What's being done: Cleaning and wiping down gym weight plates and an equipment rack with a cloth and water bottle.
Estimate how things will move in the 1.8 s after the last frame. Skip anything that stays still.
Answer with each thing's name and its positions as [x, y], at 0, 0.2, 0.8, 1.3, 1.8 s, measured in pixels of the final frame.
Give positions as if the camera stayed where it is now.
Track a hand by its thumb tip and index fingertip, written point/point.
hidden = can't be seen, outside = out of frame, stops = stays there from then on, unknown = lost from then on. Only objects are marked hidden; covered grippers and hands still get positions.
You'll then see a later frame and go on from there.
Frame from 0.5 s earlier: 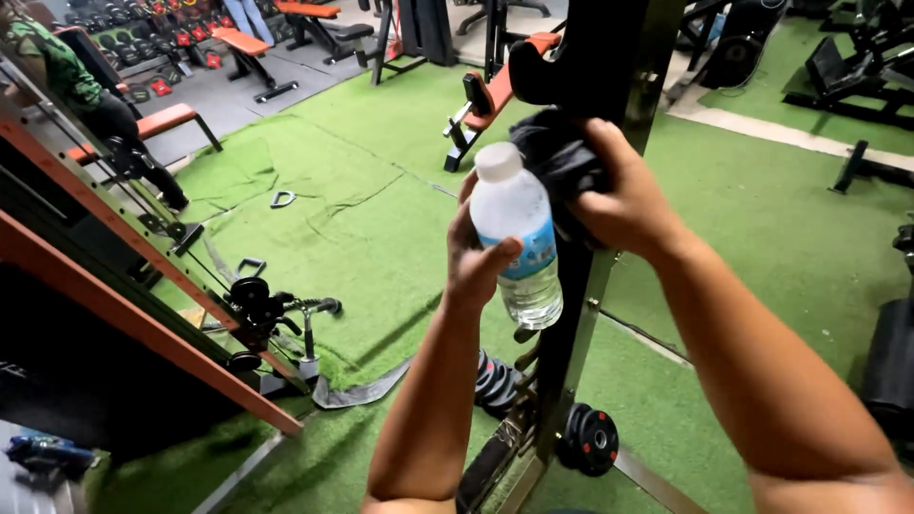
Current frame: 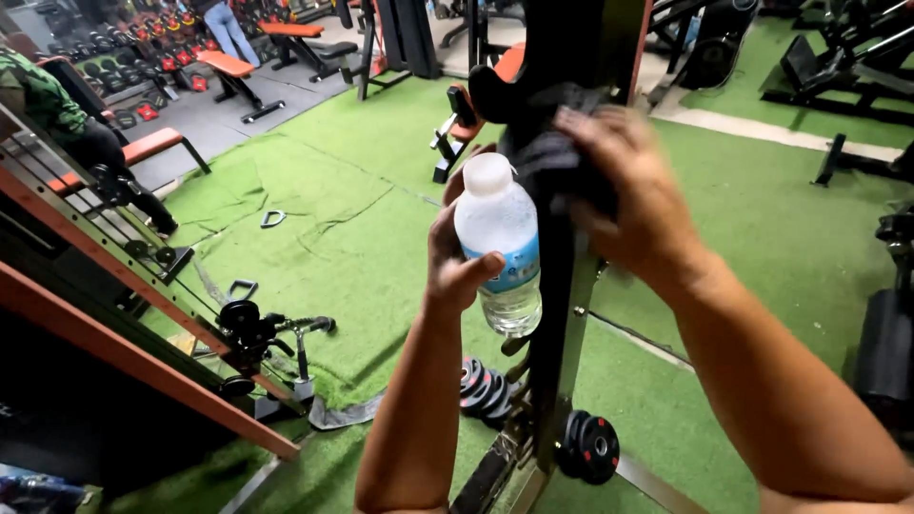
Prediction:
clear water bottle with blue label: [500, 248] [510, 237] stops
black cloth: [564, 157] [580, 37] outside outside [575, 70]
left hand: [499, 255]/[504, 192] [505, 247]/[515, 194] [523, 250]/[520, 200] [525, 248]/[518, 200] [517, 246]/[514, 201]
right hand: [576, 197]/[568, 118] [582, 109]/[568, 54] [570, 73]/[561, 45] [568, 80]/[552, 56] [570, 140]/[571, 115]

